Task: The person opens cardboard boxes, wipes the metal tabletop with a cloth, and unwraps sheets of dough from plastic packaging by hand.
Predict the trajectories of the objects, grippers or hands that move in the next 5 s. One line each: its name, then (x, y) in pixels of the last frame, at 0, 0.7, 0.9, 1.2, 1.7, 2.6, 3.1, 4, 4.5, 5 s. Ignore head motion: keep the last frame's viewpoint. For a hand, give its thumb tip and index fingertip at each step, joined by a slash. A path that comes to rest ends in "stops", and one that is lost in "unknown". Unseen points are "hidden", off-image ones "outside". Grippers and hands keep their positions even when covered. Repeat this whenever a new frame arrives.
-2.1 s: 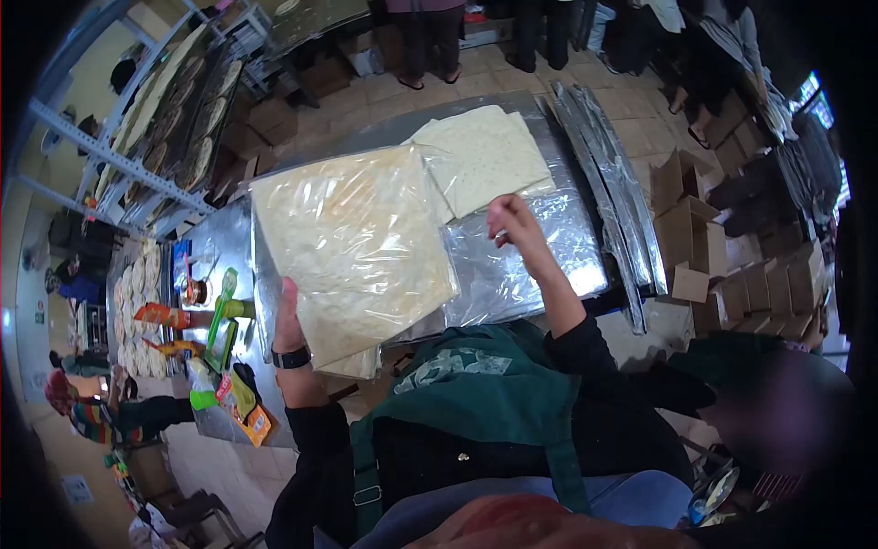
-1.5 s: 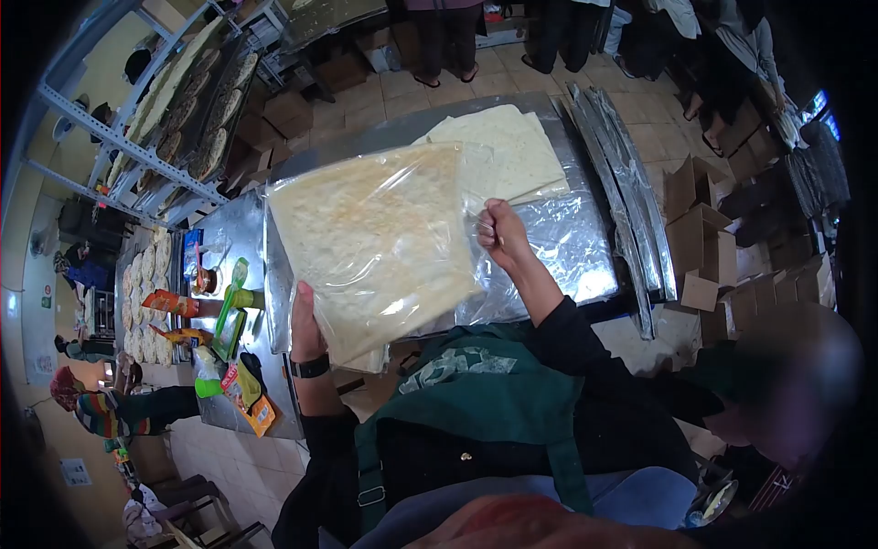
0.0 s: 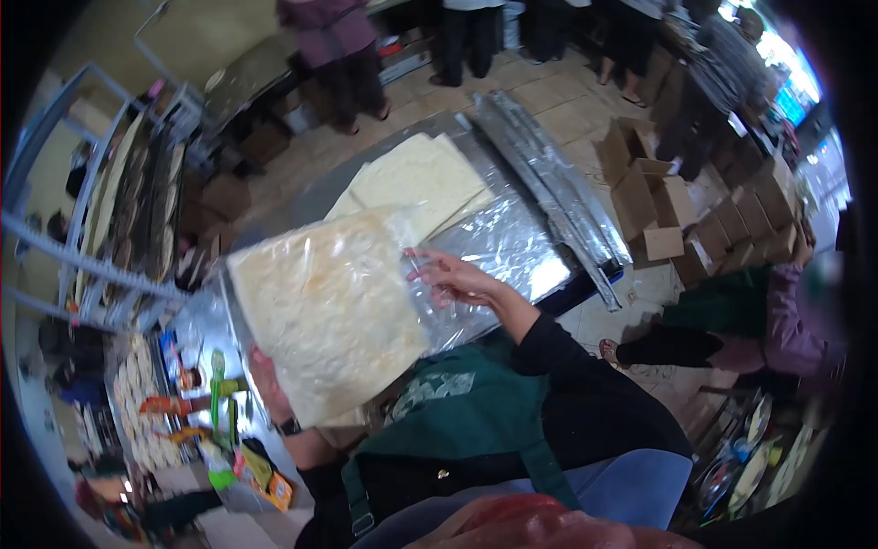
square dough sheet, lightly browned: (327, 310) (389, 296) (419, 285) (463, 178) (370, 190) stops
square dough sheet with orange-brown patch: hidden (289, 373) (289, 373) (289, 373) (289, 373) (265, 374) (294, 315) (347, 315) (306, 294) (345, 314)
clear plastic bag: (340, 305) (365, 302) (383, 302) (419, 293) (423, 285) (435, 276) stops
clear plastic bag: hidden (287, 369) (287, 369) (287, 369) (287, 369) (270, 371) (296, 310) (351, 313) (308, 290) (346, 311)
left hand: (259, 354)/(266, 331) (316, 322)/(330, 325) (316, 310)/(330, 320) (354, 309)/(354, 316) (333, 339)/(309, 330) (241, 396)/(226, 386) (263, 368)/(271, 346) (297, 353)/(306, 327) (233, 411)/(248, 339) (287, 358)/(308, 337)
right hand: (426, 280)/(410, 263) (451, 259)/(448, 250) (491, 241)/(490, 233) (531, 157)/(536, 138) (422, 339)/(403, 289) (339, 378)/(304, 356) (376, 253)/(367, 235) (357, 198)/(349, 174) (416, 220)/(413, 203) (431, 211)/(420, 187)

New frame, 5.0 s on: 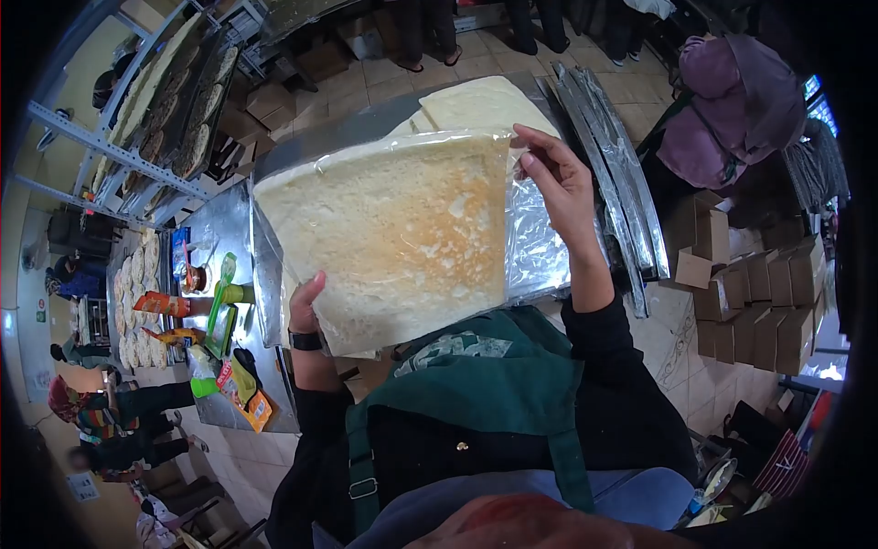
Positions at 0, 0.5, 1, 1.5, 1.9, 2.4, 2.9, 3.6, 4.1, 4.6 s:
square dough sheet with orange-brown patch: (398, 240) (398, 252) (341, 226) (335, 233) (349, 233) (341, 248) (361, 267) (354, 258) (418, 247) (481, 252)
clear plastic bag: (398, 237) (407, 246) (344, 222) (336, 229) (348, 229) (341, 243) (365, 262) (360, 249) (415, 245) (476, 251)
left hand: (317, 274)/(343, 257) (301, 255)/(333, 241) (253, 273)/(285, 241) (248, 273)/(276, 241) (254, 282)/(279, 248) (249, 293)/(274, 258) (279, 284)/(306, 262) (281, 282)/(303, 270) (345, 238)/(382, 232) (413, 230)/(432, 238)
right hand: (526, 158)/(519, 131) (518, 165)/(518, 162) (466, 244)/(461, 187) (481, 261)/(455, 253) (484, 200)/(490, 180) (451, 230)/(456, 224) (460, 197)/(456, 191) (465, 221)/(451, 213) (503, 230)/(496, 229) (535, 242)/(529, 237)

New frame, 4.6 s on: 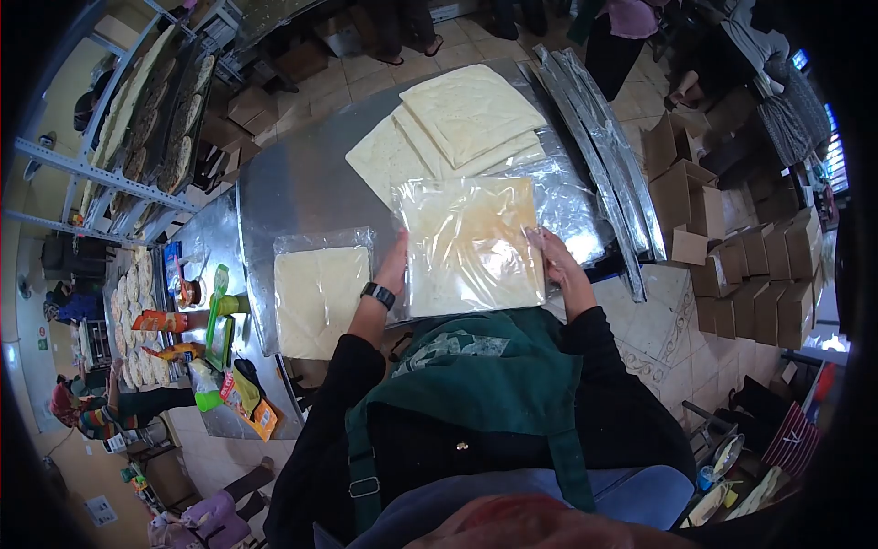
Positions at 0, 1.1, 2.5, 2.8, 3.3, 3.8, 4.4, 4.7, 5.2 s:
square dough sheet with orange-brown patch: (472, 247) (587, 195) (477, 110) stops
square dough sheet, dimpled: (321, 299) (321, 299) (294, 311) (186, 342) (264, 290) (309, 241) (360, 258) (367, 255) (370, 257)
clear plastic bag: (466, 247) (456, 242) (454, 244) (508, 236) stops
clear plastic bag: (321, 292) (321, 292) (292, 306) (180, 343) (260, 289) (307, 239) (359, 256) (353, 254) (358, 261)
left hand: (401, 229)/(422, 236) (392, 248)/(401, 259) (276, 327)/(273, 324) (239, 315)/(229, 290) (278, 277)/(267, 245) (249, 301)/(274, 253) (279, 277)/(310, 244) (273, 267)/(305, 244) (271, 268)/(303, 245)
right hand: (527, 233)/(520, 228) (641, 175)/(637, 166) (462, 260)/(458, 232) (358, 323)/(312, 285) (376, 132)/(348, 94) (457, 172)/(457, 157) (474, 142)/(469, 132) (482, 134)/(479, 125) (539, 145)/(537, 146)

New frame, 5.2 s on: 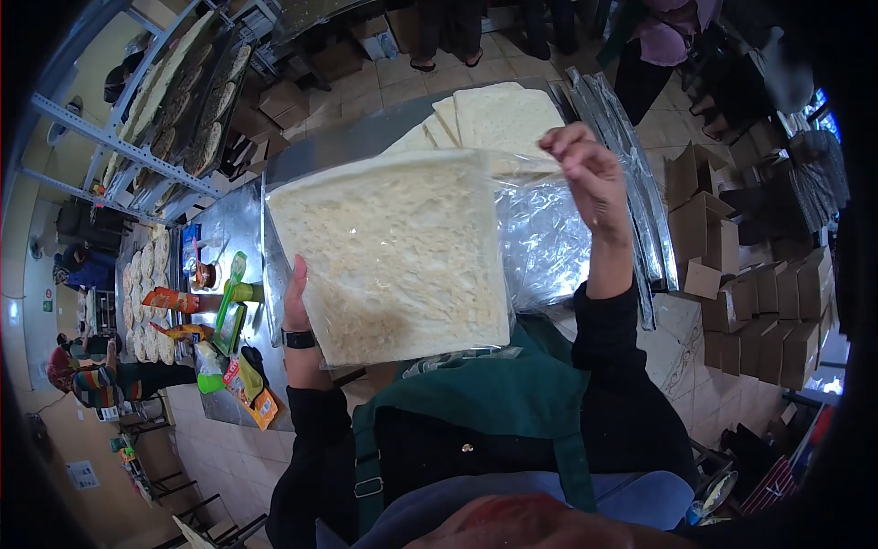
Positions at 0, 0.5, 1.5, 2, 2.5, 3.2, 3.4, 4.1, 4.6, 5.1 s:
square dough sheet, dimpled: (398, 258) (376, 254) (354, 247) (358, 250) (385, 263) (488, 250) (520, 247) (511, 124) stops
square dough sheet, pale: (351, 342) (351, 342) (351, 342) (351, 342) (351, 342) (351, 342) (351, 342) (351, 342) (341, 301) (330, 300)
clear plastic bag: (406, 254) (385, 249) (365, 242) (366, 245) (391, 259) (472, 251) (475, 250) (494, 246) (500, 244) (501, 245)
clear plastic bag: (351, 342) (351, 342) (351, 342) (351, 342) (351, 342) (351, 342) (351, 342) (351, 342) (342, 294) (332, 293)
left hand: (294, 260)/(328, 241) (290, 280)/(317, 257) (262, 284)/(295, 256) (268, 288)/(293, 257) (293, 292)/(321, 260) (391, 239)/(404, 257) (391, 240)/(402, 259) (420, 236)/(414, 237) (316, 324)/(294, 342) (283, 324)/(291, 313)
right hand: (566, 168)/(564, 169) (485, 188)/(490, 194) (492, 240)/(495, 219) (472, 226)/(460, 218) (463, 250)/(455, 229) (538, 227)/(535, 222) (567, 219)/(565, 218) (513, 175)/(505, 145) (478, 289)/(471, 246) (503, 252)/(509, 224)

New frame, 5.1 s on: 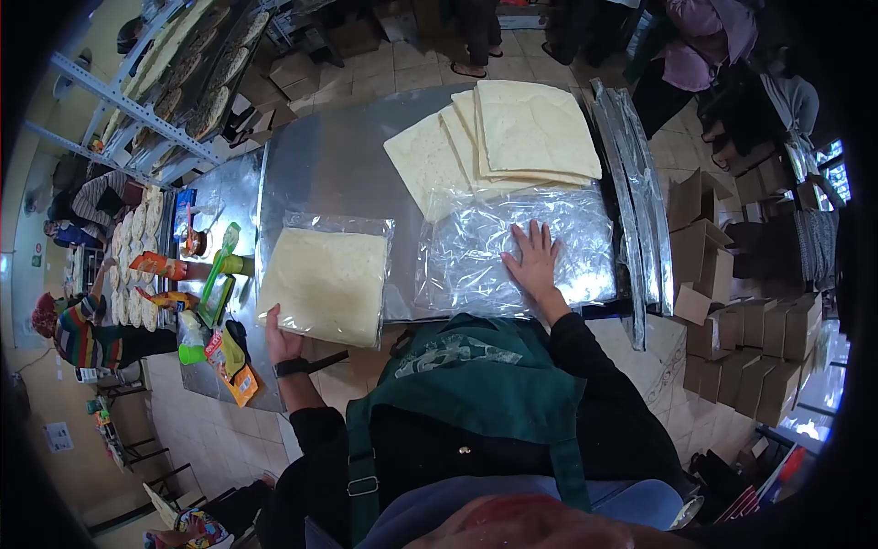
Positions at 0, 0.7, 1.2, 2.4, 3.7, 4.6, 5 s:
square dough sheet, pale: (325, 285) (414, 256) (422, 245) (397, 266) (397, 263) (390, 254) (388, 255)
clear plastic bag: (508, 250) (551, 263) stops
clear plastic bag: (328, 279) (421, 258) (425, 238) (404, 265) (399, 258) (404, 254) (397, 251)
left hand: (274, 305)/(283, 293) (306, 235)/(334, 214) (287, 264)/(344, 244) (317, 281)/(339, 255) (321, 280)/(345, 247) (308, 268)/(330, 247) (300, 270)/(321, 235)
right hand: (506, 255)/(516, 228) (516, 247)/(512, 218) (512, 220)/(518, 205) (525, 204)/(525, 198) (500, 212)/(505, 204) (557, 189)/(549, 174) (481, 240)/(480, 189)

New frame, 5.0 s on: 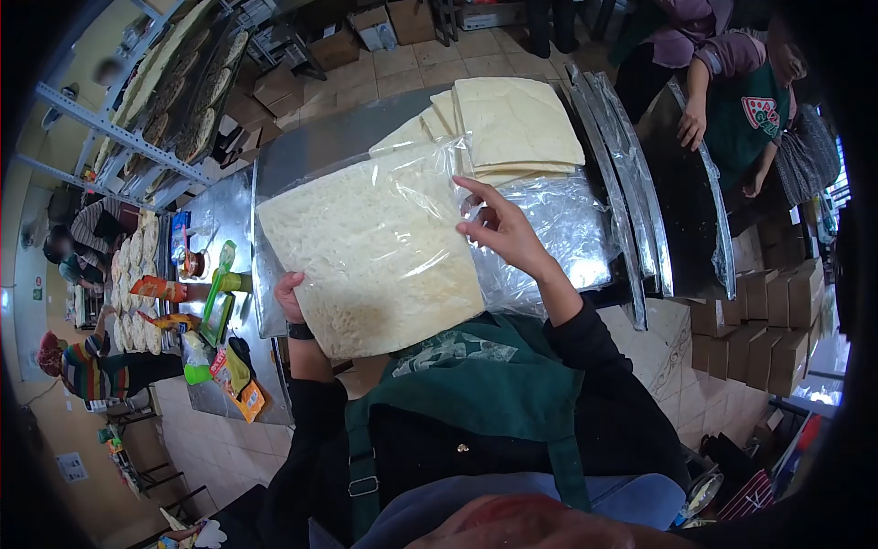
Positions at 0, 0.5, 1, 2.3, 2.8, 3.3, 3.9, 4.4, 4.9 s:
square dough sheet, pale: (376, 254) (364, 241) (366, 246) (370, 259) (373, 266) (388, 282) (379, 272) (375, 269) (430, 240)
clear plastic bag: (383, 248) (375, 235) (379, 242) (380, 254) (381, 261) (393, 277) (383, 268) (384, 265) (428, 241)
left hand: (293, 277)/(311, 242) (284, 269)/(301, 239) (287, 269)/(308, 245) (297, 288)/(314, 264) (306, 296)/(322, 264) (324, 308)/(341, 275) (309, 287)/(335, 276) (279, 270)/(317, 245) (336, 235)/(351, 238)
right hand: (465, 231)/(459, 182) (492, 281)/(475, 248) (503, 267)/(494, 259) (495, 218)/(505, 198) (467, 220)/(481, 185) (488, 206)/(489, 202) (473, 249)/(464, 240) (486, 261)/(475, 249) (489, 247)/(485, 234)

